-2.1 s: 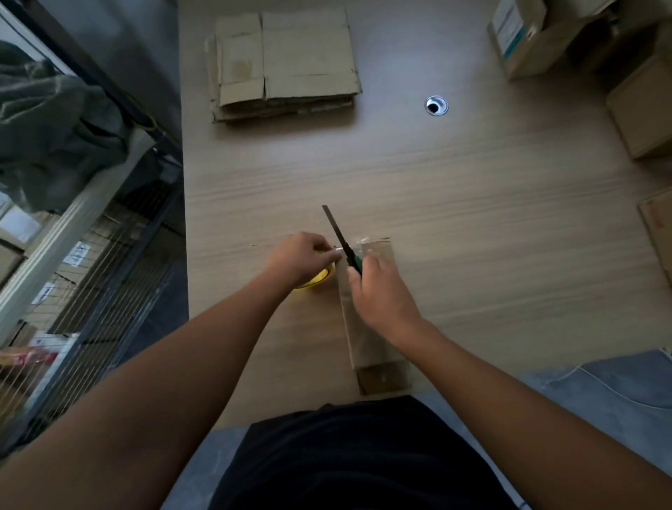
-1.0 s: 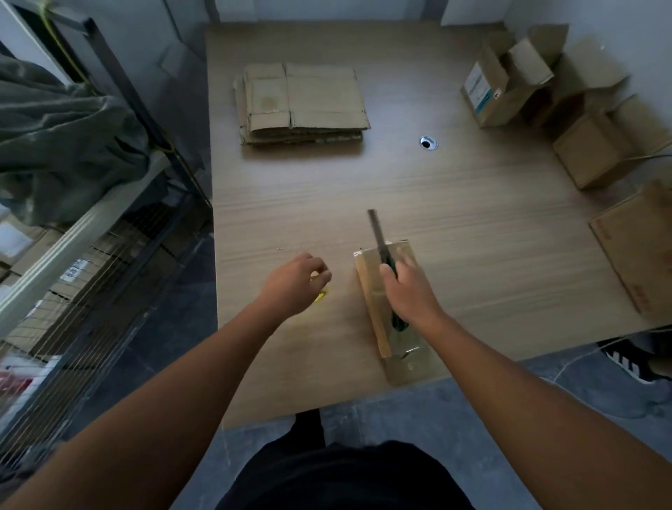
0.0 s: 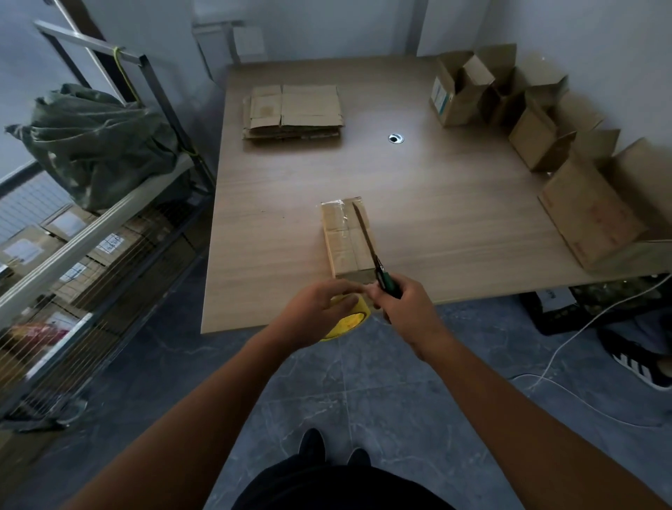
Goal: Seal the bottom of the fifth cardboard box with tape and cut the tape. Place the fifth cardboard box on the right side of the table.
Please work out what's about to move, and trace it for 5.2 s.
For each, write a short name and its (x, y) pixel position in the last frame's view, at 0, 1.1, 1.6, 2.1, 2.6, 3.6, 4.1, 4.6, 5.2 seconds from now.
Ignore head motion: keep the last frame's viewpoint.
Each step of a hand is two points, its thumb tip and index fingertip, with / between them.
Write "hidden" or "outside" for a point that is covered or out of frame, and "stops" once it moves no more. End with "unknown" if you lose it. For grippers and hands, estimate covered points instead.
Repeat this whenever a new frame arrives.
yellow tape roll: (344, 317) (316, 281) (321, 276) (313, 272) (300, 275) (198, 317) (225, 300) (218, 299) (214, 301)
green-handled utility knife: (382, 273) (384, 243) (376, 231) (339, 277) (333, 285) (289, 281) (274, 280) stops
left hand: (355, 298)/(367, 288) (337, 260)/(329, 265) (337, 259)/(329, 263) (322, 269)/(318, 262) (311, 267)/(306, 270) (223, 320)/(227, 319) (236, 319)/(237, 310) (248, 300)/(240, 277) (338, 247)/(318, 225)
right hand: (368, 286)/(367, 293) (379, 253)/(382, 266) (374, 244)/(381, 253) (335, 273)/(348, 289) (325, 283)/(338, 301) (290, 289)/(300, 291) (281, 296)/(289, 285) (278, 280)/(289, 261) (355, 250)/(369, 229)

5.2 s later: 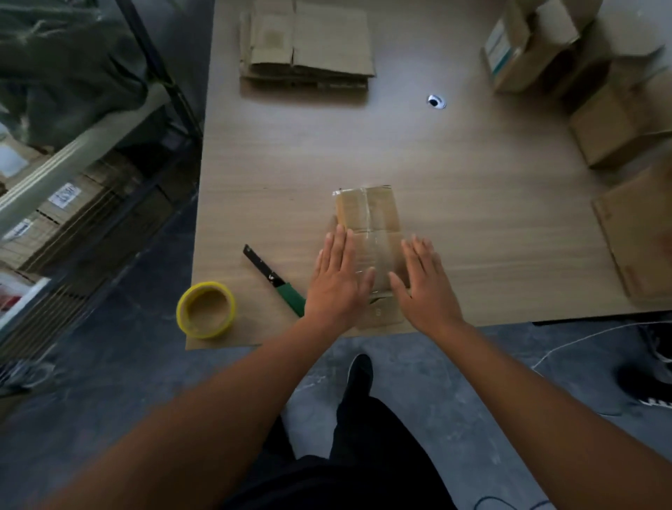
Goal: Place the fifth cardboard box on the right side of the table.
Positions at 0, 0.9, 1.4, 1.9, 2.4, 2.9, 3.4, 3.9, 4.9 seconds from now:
small brown cardboard box: (371, 242) (369, 243) (377, 224) (383, 224) (406, 264) (404, 277) (390, 257) (382, 246) (396, 239)
left hand: (371, 266)/(346, 230) (371, 204)/(367, 178) (361, 189)/(353, 175) (352, 181)/(345, 172) (385, 231)/(361, 225) (386, 234)/(352, 240) (384, 227)/(332, 220) (392, 207)/(351, 191) (379, 219)/(363, 218)
right hand: (392, 271)/(408, 240) (380, 273)/(391, 229) (383, 242)/(415, 216) (399, 235)/(441, 221) (468, 267)/(481, 263) (520, 275)/(507, 256) (436, 292)/(457, 267) (402, 246)/(418, 221) (445, 236)/(441, 256)

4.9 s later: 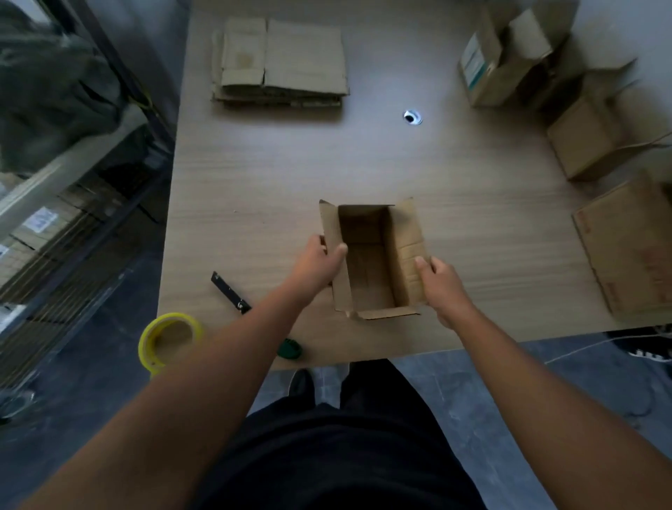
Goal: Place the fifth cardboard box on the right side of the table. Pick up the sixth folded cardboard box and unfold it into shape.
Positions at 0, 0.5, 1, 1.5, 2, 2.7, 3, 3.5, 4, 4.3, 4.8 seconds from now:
small brown cardboard box: (372, 259) (404, 233) (494, 156) (528, 129) stops
brown cardboard box with white label: (284, 58) (284, 58) (284, 58) (284, 58) (284, 58) (294, 45) (326, 48) (399, 215) (397, 252) (385, 250) (385, 264)
left hand: (346, 243)/(332, 242) (375, 240)/(372, 233) (486, 151)/(482, 149) (524, 109)/(506, 122) (312, 64)/(286, 63) (275, 37)/(238, 41) (293, 34)/(265, 22) (359, 220)/(333, 190) (304, 206)/(327, 218) (300, 212)/(322, 196) (354, 258)/(318, 235)
right hand: (417, 258)/(414, 278) (467, 256)/(472, 244) (585, 161)/(596, 145) (577, 111)/(580, 95) (360, 72)/(367, 58) (328, 39)/(352, 31) (375, 32)/(395, 38) (466, 183)/(462, 174) (465, 229)/(471, 193) (439, 247)/(460, 200) (433, 264)/(449, 244)

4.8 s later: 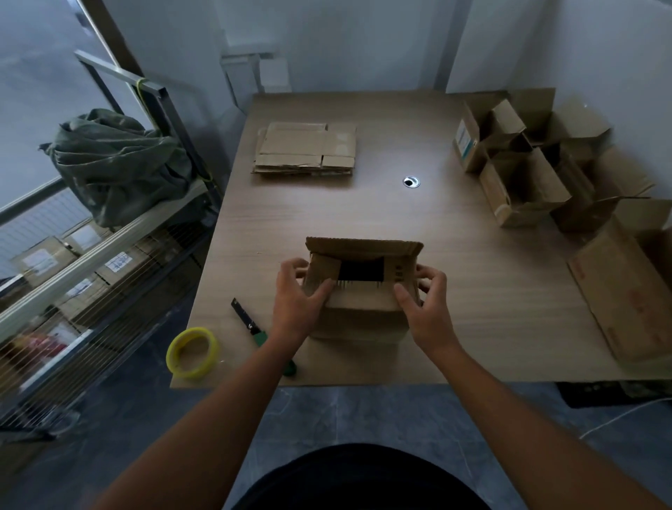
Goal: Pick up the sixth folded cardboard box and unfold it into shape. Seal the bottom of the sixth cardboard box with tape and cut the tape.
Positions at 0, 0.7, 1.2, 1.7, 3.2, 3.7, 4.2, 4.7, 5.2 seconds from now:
brown cardboard box with white label: (360, 288) (365, 298) (367, 287) (390, 295) (350, 276) (331, 293) (332, 291) (343, 291) (345, 291)
yellow tape roll: (192, 352) (192, 352) (192, 352) (192, 352) (206, 346) (206, 344) (287, 258) (311, 262) (311, 260)
left hand: (331, 279)/(306, 262) (335, 277)/(297, 260) (339, 313)/(322, 291) (372, 321)/(341, 258) (210, 362)/(204, 345) (212, 371)/(209, 358) (298, 280)/(293, 271) (324, 281)/(316, 269) (333, 279)/(315, 273)
right hand: (396, 287)/(410, 271) (414, 278)/(417, 261) (410, 300)/(417, 274) (426, 271)/(428, 260) (334, 262)/(347, 236) (317, 281)/(330, 255) (322, 285)/(335, 254) (337, 262)/(341, 267) (387, 260)/(385, 268)

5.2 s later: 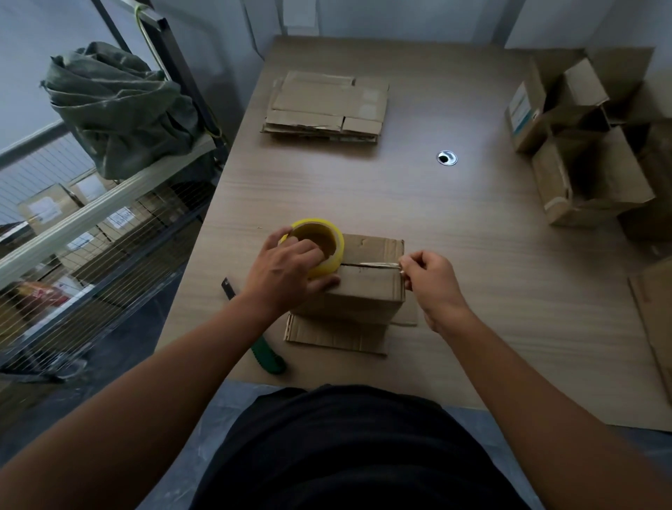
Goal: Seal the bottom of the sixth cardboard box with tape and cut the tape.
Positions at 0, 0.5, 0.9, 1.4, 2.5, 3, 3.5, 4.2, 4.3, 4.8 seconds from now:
brown cardboard box with white label: (349, 289) (348, 289) (347, 288) (344, 288) (336, 276) (324, 269) (336, 267) (333, 271) (326, 265) (318, 257)
yellow tape roll: (313, 247) (320, 250) (323, 256) (322, 246) (221, 246) (227, 220) (226, 236) (224, 238) (217, 235) (191, 254)
green-handled utility knife: (255, 336) (255, 336) (255, 336) (255, 336) (255, 336) (255, 336) (255, 327) (299, 270) (295, 267) (280, 276)
left hand: (335, 276)/(316, 263) (335, 275)/(317, 263) (337, 277)/(318, 263) (337, 273)/(313, 266) (283, 244)/(273, 242) (285, 241)/(304, 213) (285, 240)/(301, 216) (284, 244)/(274, 244) (276, 240)/(272, 243) (266, 253)/(269, 255)
right hand: (404, 258)/(400, 267) (403, 260)/(405, 263) (398, 261)/(399, 241) (358, 248)/(363, 224) (350, 249)/(360, 222) (339, 238)/(361, 220) (248, 343)/(271, 333) (289, 268)/(309, 273) (283, 265)/(310, 274) (271, 267)/(285, 291)

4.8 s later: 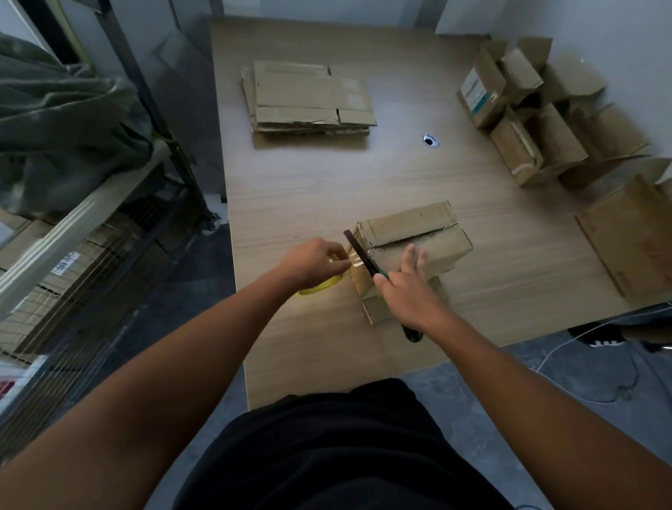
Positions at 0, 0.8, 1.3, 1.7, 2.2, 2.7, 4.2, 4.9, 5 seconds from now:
brown cardboard box with white label: (410, 252) (410, 241) (410, 257) (409, 263) (409, 263) (409, 263) (390, 270) (395, 260) (394, 260)
yellow tape roll: (321, 280) (328, 254) (377, 351) (429, 399) (491, 454) (451, 453) (353, 217) (349, 210) (346, 214)
green-handled utility knife: (380, 279) (403, 250) (411, 283) (497, 324) (530, 377) (526, 369) (435, 227) (393, 230) (390, 228)
left hand: (348, 261)/(344, 261) (341, 244)/(349, 249) (381, 324)/(398, 328) (436, 365)/(446, 364) (498, 424)/(506, 392) (464, 461)/(452, 417) (382, 204)/(368, 207) (356, 200)/(354, 198) (353, 205)/(351, 200)
right hand: (375, 273)/(380, 291) (370, 257)/(403, 248) (403, 314)/(417, 279) (488, 347)/(494, 347) (519, 417)/(524, 412) (493, 395)/(489, 400) (424, 221)/(427, 227) (391, 222)/(399, 236) (387, 220)/(392, 239)

